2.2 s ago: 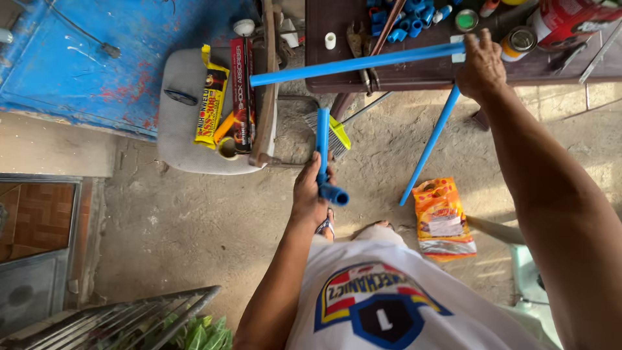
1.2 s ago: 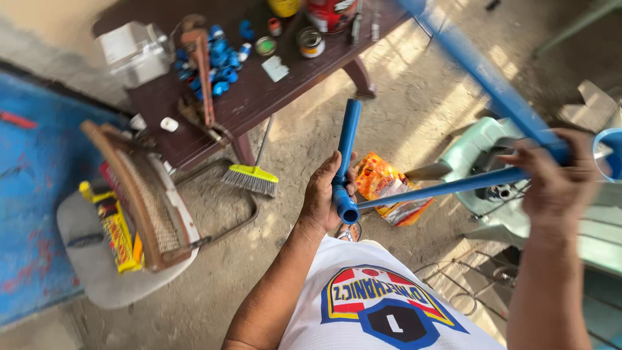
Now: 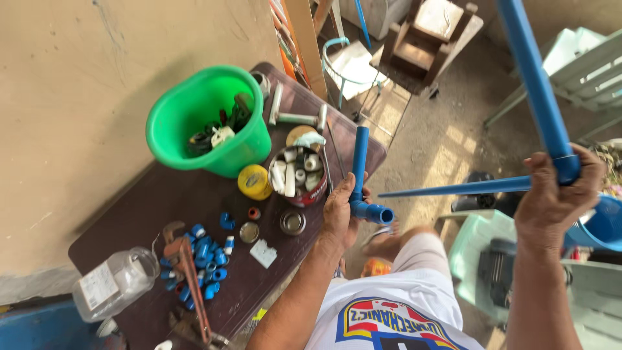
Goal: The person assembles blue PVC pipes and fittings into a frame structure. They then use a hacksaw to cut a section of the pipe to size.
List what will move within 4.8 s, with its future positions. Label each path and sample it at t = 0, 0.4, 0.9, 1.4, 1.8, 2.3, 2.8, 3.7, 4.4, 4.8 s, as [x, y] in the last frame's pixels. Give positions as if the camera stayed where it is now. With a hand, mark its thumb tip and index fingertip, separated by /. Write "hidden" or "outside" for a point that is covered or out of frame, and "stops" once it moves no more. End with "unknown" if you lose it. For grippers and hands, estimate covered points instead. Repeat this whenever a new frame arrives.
long L-shaped blue PVC pipe: [559, 148] [498, 85] [439, 86] [407, 78] [405, 55] [318, 18] [310, 29] [293, 47] [293, 47] hidden
short blue PVC pipe with elbow fitting: [359, 173] [397, 107] [407, 84] [360, 73] [355, 74] [338, 65] [326, 70] [332, 78] [343, 197] [353, 298]
left hand: [348, 174]/[365, 174] [390, 107]/[402, 108] [402, 87]/[410, 89] [357, 76]/[362, 76] [353, 77]/[359, 75] [338, 70]/[342, 66] [328, 73]/[331, 71] [339, 76]/[339, 79] [352, 205]/[350, 196] [360, 311]/[357, 294]
right hand: [544, 158]/[560, 154] [501, 84]/[515, 73] [450, 84]/[451, 79] [412, 69]/[419, 67] [406, 42]/[413, 41] [321, 8]/[330, 7] [304, 24]/[311, 21] [292, 29]/[293, 32] [362, 163]/[357, 167] [350, 177]/[343, 178]

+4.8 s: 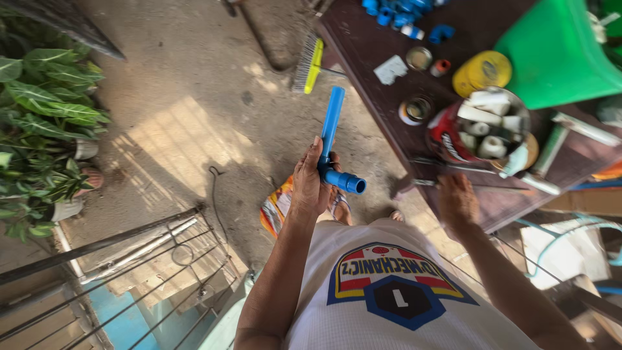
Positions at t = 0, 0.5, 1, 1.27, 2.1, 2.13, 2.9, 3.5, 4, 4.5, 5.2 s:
short blue PVC pipe with elbow fitting: [328, 139] [261, 129] [218, 28] outside outside outside outside outside outside outside outside
hacksaw blade: [476, 187] [460, 192] [358, 135] [305, 39] outside outside outside outside outside outside outside
left hand: [315, 142]/[329, 145] [247, 136]/[264, 139] [221, 37]/[227, 37] outside outside outside outside outside outside outside outside
right hand: [441, 190]/[442, 181] [420, 198]/[429, 188] [356, 141]/[356, 138] [308, 44]/[312, 51] outside outside outside outside outside outside outside

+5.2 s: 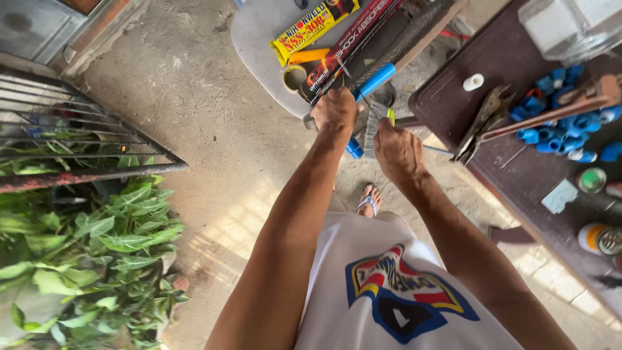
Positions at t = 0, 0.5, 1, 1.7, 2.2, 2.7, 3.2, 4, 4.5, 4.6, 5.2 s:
hacksaw blade: [367, 102] [360, 90] [358, 93] [368, 100] [369, 103] [360, 88] [359, 89] [360, 91] [359, 89] [352, 80] [361, 91]
right hand: [380, 130]/[384, 131] [369, 117]/[373, 114] [369, 113]/[372, 115] [389, 133]/[390, 136] [389, 132]/[389, 136] [370, 114]/[374, 113] [372, 114]/[374, 112] [373, 118]/[378, 118] [371, 113]/[376, 112] [363, 101]/[367, 101] [374, 117]/[377, 117]

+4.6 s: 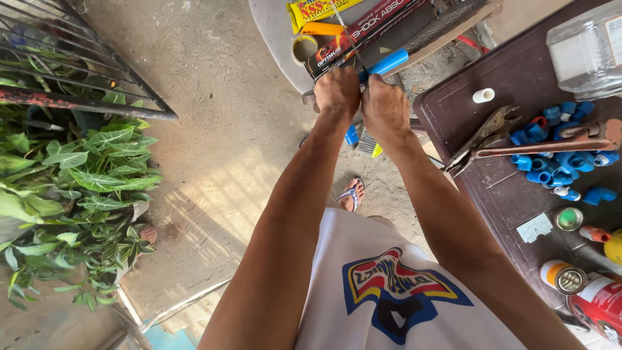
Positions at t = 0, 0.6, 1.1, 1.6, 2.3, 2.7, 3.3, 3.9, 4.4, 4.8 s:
hacksaw blade: [362, 62] [368, 76] [364, 69] [376, 87] [361, 65] [371, 76] [361, 65] [367, 73] [368, 73] [360, 62]
right hand: [368, 88]/[372, 89] [375, 108]/[378, 108] [368, 91]/[371, 91] [392, 130]/[396, 133] [374, 92]/[374, 92] [382, 108]/[386, 108] [370, 94]/[375, 92] [380, 102]/[380, 97] [380, 104]/[380, 104] [371, 87]/[374, 87]

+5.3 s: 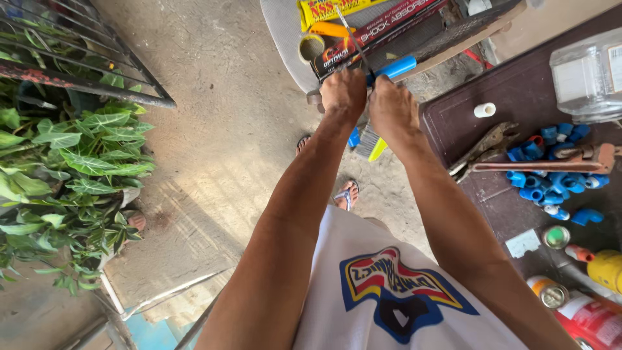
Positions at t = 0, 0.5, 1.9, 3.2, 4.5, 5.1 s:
hacksaw blade: [366, 64] [373, 84] [375, 87] [363, 70] [369, 77] [379, 88]
right hand: [374, 91]/[378, 92] [383, 102]/[387, 105] [388, 121]/[390, 119] [381, 98]/[382, 91] [384, 102]/[386, 101] [403, 129]/[405, 129]

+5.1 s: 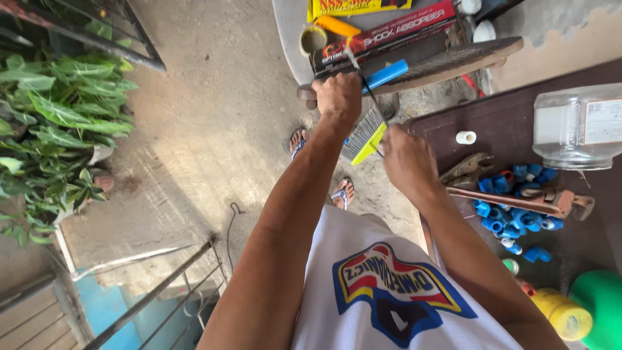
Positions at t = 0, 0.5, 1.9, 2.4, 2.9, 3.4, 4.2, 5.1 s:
short blue PVC pipe with elbow fitting: [367, 84] [367, 81] [368, 86] [369, 83] [369, 87] [367, 83] [368, 83] [326, 86]
hacksaw blade: [371, 95] [373, 94] [367, 89] [369, 89] [361, 83] [370, 92] [366, 85] [330, 96]
left hand: [351, 92]/[354, 95] [348, 89]/[352, 91] [351, 88]/[355, 88] [352, 88]/[355, 86] [351, 88]/[353, 87] [351, 90]/[352, 87] [350, 87]/[353, 82] [315, 92]/[315, 85]
right hand: [387, 141]/[389, 141] [383, 139]/[387, 136] [379, 132]/[381, 128] [382, 131]/[385, 128] [376, 109]/[376, 98] [385, 143]/[387, 131] [380, 118]/[382, 118] [339, 129]/[349, 124]

